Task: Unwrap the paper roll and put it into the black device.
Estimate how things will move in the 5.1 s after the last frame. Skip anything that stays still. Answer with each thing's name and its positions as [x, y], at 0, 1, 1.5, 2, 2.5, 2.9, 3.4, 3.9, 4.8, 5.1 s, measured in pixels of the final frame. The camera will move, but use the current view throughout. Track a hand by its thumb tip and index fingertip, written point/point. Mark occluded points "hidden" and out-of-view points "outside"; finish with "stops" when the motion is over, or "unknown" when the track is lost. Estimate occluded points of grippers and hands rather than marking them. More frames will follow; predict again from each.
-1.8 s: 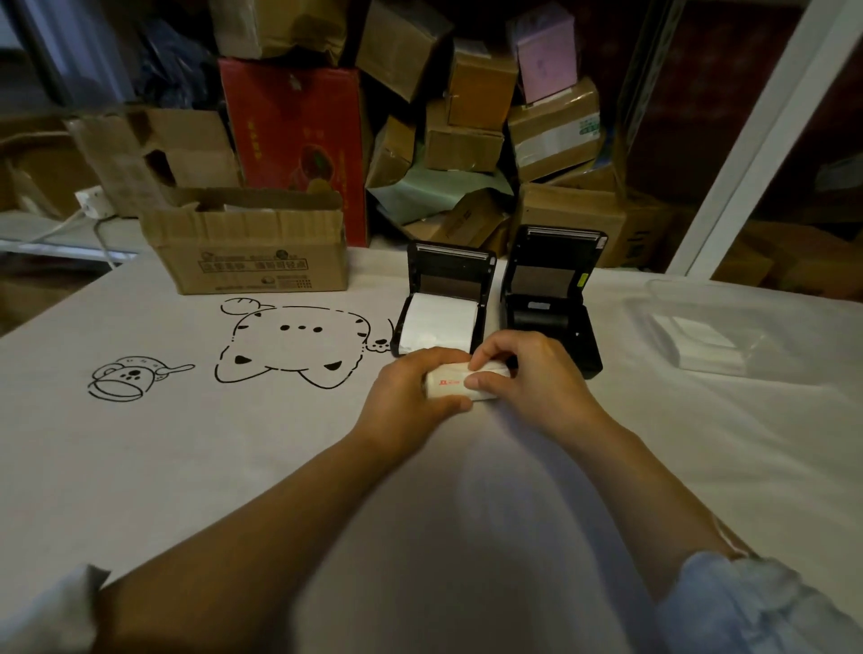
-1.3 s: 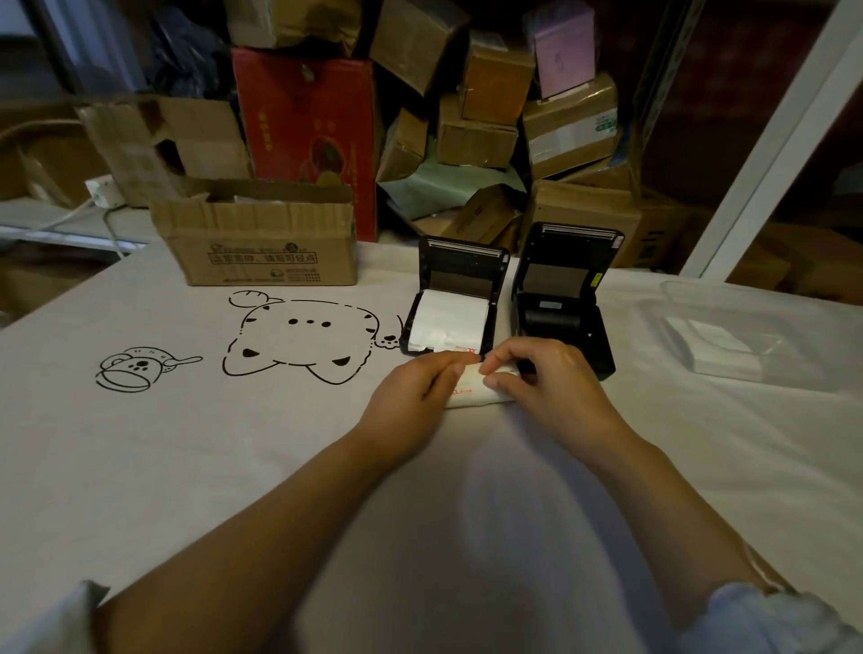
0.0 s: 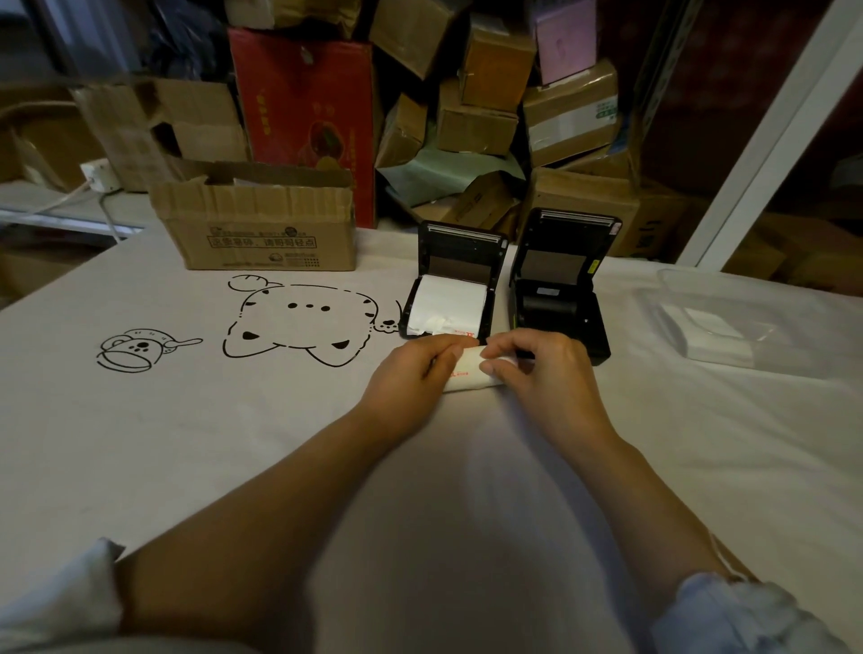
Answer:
left hand: [456, 349]/[473, 339] [455, 348]/[475, 339] [456, 349]/[474, 339] [455, 347]/[476, 338] [459, 335]/[480, 340] [468, 354]/[478, 340] [472, 354]/[480, 341] [444, 352]/[472, 359] [465, 354]/[470, 337] [466, 344]/[470, 340]
right hand: [485, 360]/[482, 352] [486, 368]/[484, 370] [484, 365]/[482, 359] [486, 354]/[485, 356] [479, 363]/[481, 363] [483, 367]/[481, 370] [484, 369]/[483, 366] [482, 377]/[477, 377] [471, 343]/[465, 338] [473, 343]/[466, 334]

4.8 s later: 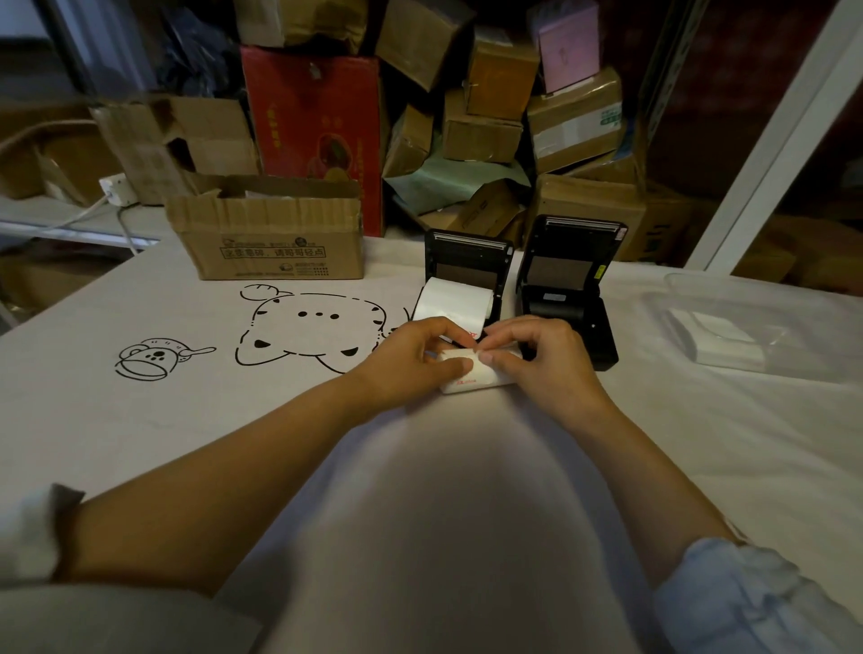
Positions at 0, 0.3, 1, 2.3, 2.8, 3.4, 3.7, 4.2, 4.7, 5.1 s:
white paper roll: [475, 372] [474, 370] [472, 370] [510, 375] [518, 374] [517, 376] [527, 367] [535, 347] [570, 377] [582, 350]
left hand: [471, 360]/[477, 343] [473, 350]/[476, 346] [468, 355]/[476, 348] [485, 380]/[495, 360] [508, 337]/[519, 368] [511, 354]/[516, 334] [534, 367]/[523, 298] [528, 296]/[511, 301] [565, 343]/[557, 349] [577, 310]/[567, 336]
right hand: [478, 349]/[472, 344] [480, 349]/[473, 341] [493, 373]/[489, 366] [532, 344]/[534, 332] [545, 369]/[548, 367] [542, 381]/[537, 373] [534, 339]/[545, 310] [559, 325]/[573, 301] [592, 343]/[584, 352] [606, 330]/[601, 328]

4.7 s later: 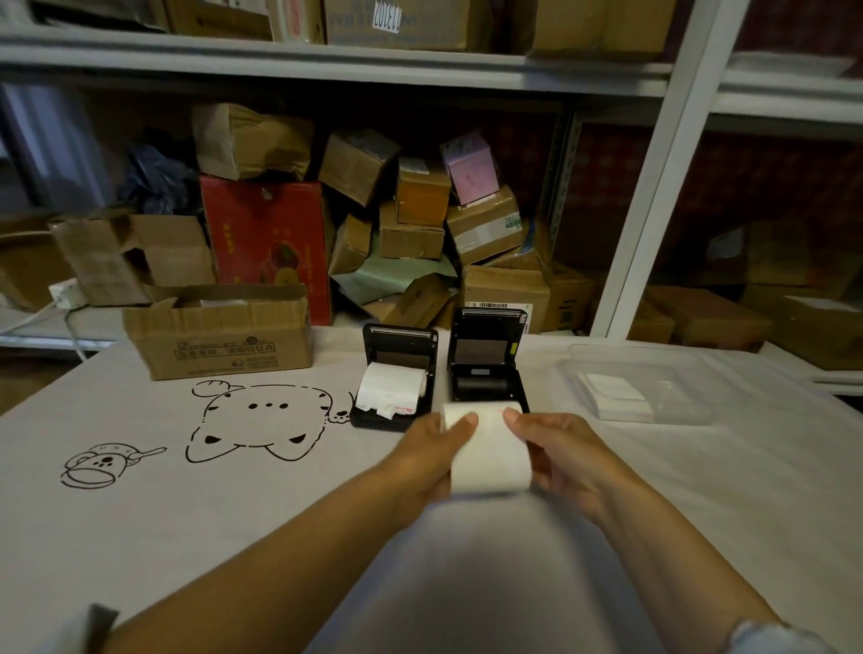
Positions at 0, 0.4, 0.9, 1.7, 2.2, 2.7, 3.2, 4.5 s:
white paper roll: [485, 444] [495, 419] [510, 399] [511, 378] [496, 379] [495, 389] stops
left hand: [476, 416]/[475, 420] [486, 387]/[484, 408] [504, 373]/[499, 386] [465, 398]/[474, 391] [461, 403]/[463, 392] [473, 362]/[493, 346] [487, 386]/[495, 366] [483, 409]/[493, 381]
right hand: [499, 414]/[497, 421] [511, 401]/[511, 399] [529, 381]/[531, 379] [528, 373]/[533, 367] [506, 369]/[515, 360] [498, 373]/[508, 365] [499, 382]/[506, 372] [501, 400]/[502, 374]

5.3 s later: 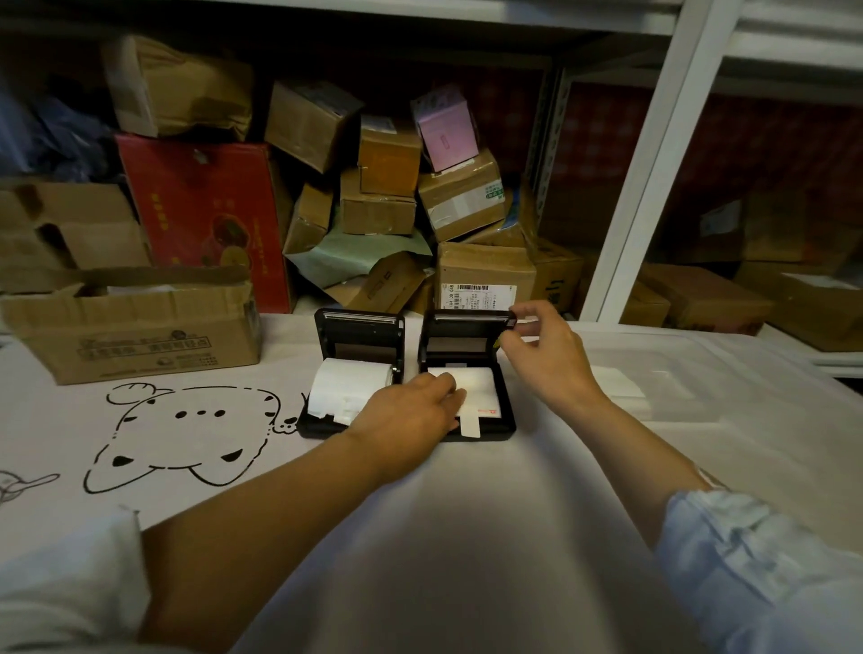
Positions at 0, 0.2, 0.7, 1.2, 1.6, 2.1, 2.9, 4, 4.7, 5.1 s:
left hand: [461, 414]/[470, 379] [471, 410]/[468, 379] [459, 404]/[463, 373] [442, 397]/[467, 373] [430, 389]/[448, 365] [442, 385]/[443, 367] [450, 376]/[448, 366] [451, 395]/[471, 376] [450, 368]/[462, 364] [434, 378]/[462, 367]
right hand: [501, 328]/[512, 303] [498, 339]/[506, 320] [497, 390]/[493, 379] [472, 372]/[480, 370] [469, 377]/[471, 363] [464, 383]/[470, 366] [472, 378]/[474, 349] [486, 417]/[470, 386] [482, 362]/[475, 360] [485, 391]/[467, 387]

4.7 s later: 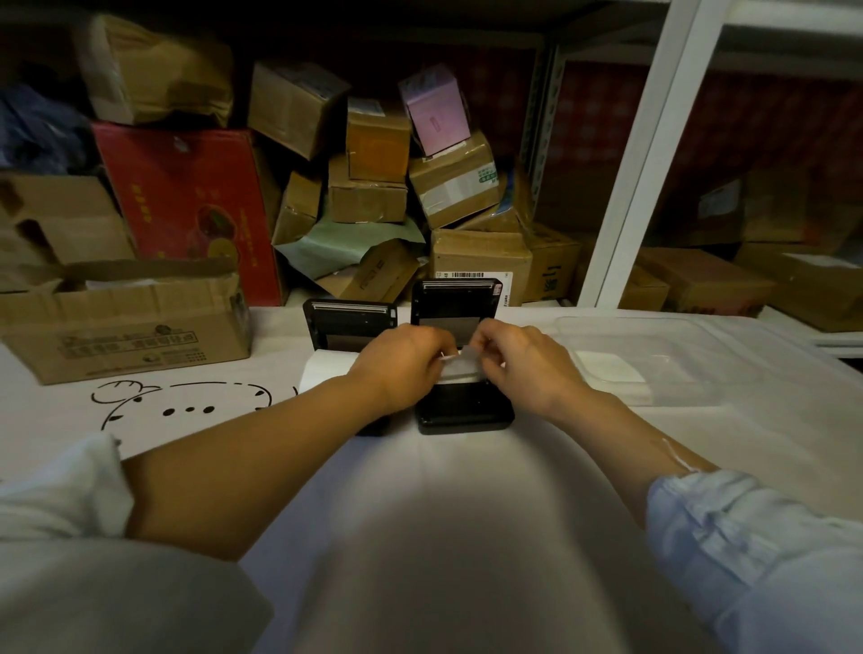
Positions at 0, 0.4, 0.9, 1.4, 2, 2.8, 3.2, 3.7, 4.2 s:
white paper roll: [460, 367] [458, 378] [462, 384] [457, 387] [465, 388] [464, 420] [464, 420] [464, 420] hidden
left hand: [445, 357]/[457, 353] [428, 368]/[457, 356] [450, 381]/[463, 365] [454, 400]/[465, 368] [451, 404]/[461, 372] [418, 376]/[421, 388] [433, 380]/[421, 368] [429, 379]/[426, 392] [433, 378]/[426, 386]
right hand: [477, 351]/[470, 348] [482, 380]/[462, 376] [484, 397]/[465, 396] [470, 416]/[458, 396] [479, 304]/[473, 281] [486, 394]/[477, 350] [485, 399]/[481, 343] [481, 412]/[494, 370] [494, 380]/[491, 386]

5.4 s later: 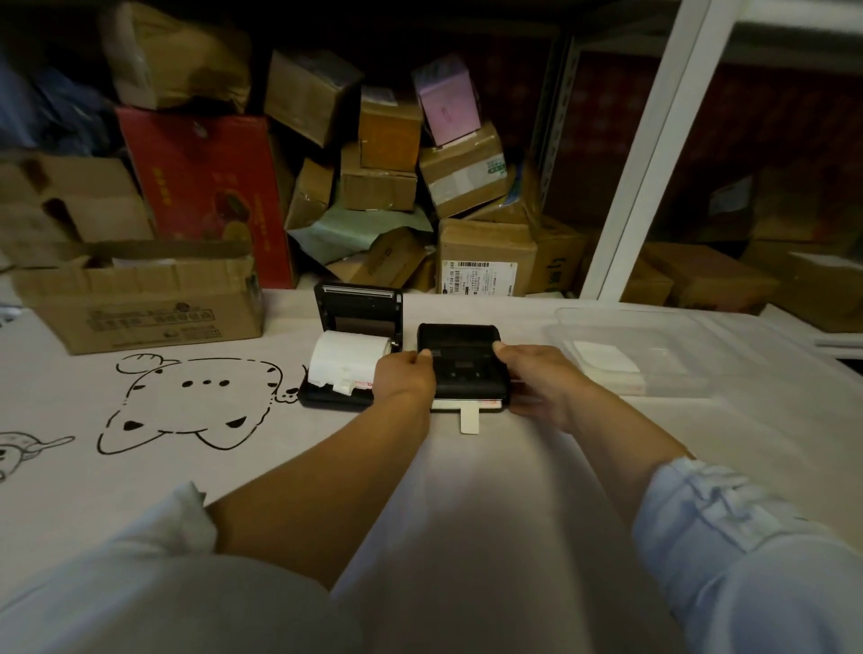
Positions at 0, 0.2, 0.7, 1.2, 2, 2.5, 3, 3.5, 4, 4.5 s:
black portable printer with yellow sticker: [462, 365] [462, 365] [459, 365] [457, 365] [457, 363] [456, 362] [457, 363] [435, 364] stops
black portable printer: [353, 348] [353, 348] [353, 348] [353, 348] [353, 348] [353, 348] [353, 348] [365, 353] [356, 356] [356, 371]
left hand: [425, 351]/[435, 362] [428, 355]/[415, 343] [428, 350]/[418, 349] [435, 352]/[418, 349] [438, 356]/[417, 344] [442, 361]/[431, 348] [432, 376]/[419, 353] [353, 308]/[378, 293] [322, 345]/[314, 361] [328, 369]/[311, 373]
right hand: [493, 347]/[493, 357] [489, 350]/[489, 348] [487, 340]/[485, 354] [479, 348]/[480, 363] [484, 349]/[480, 360] [489, 358]/[481, 361] [481, 387]/[481, 358] [434, 334]/[449, 290] [384, 273]/[392, 261] [367, 328]/[370, 315]

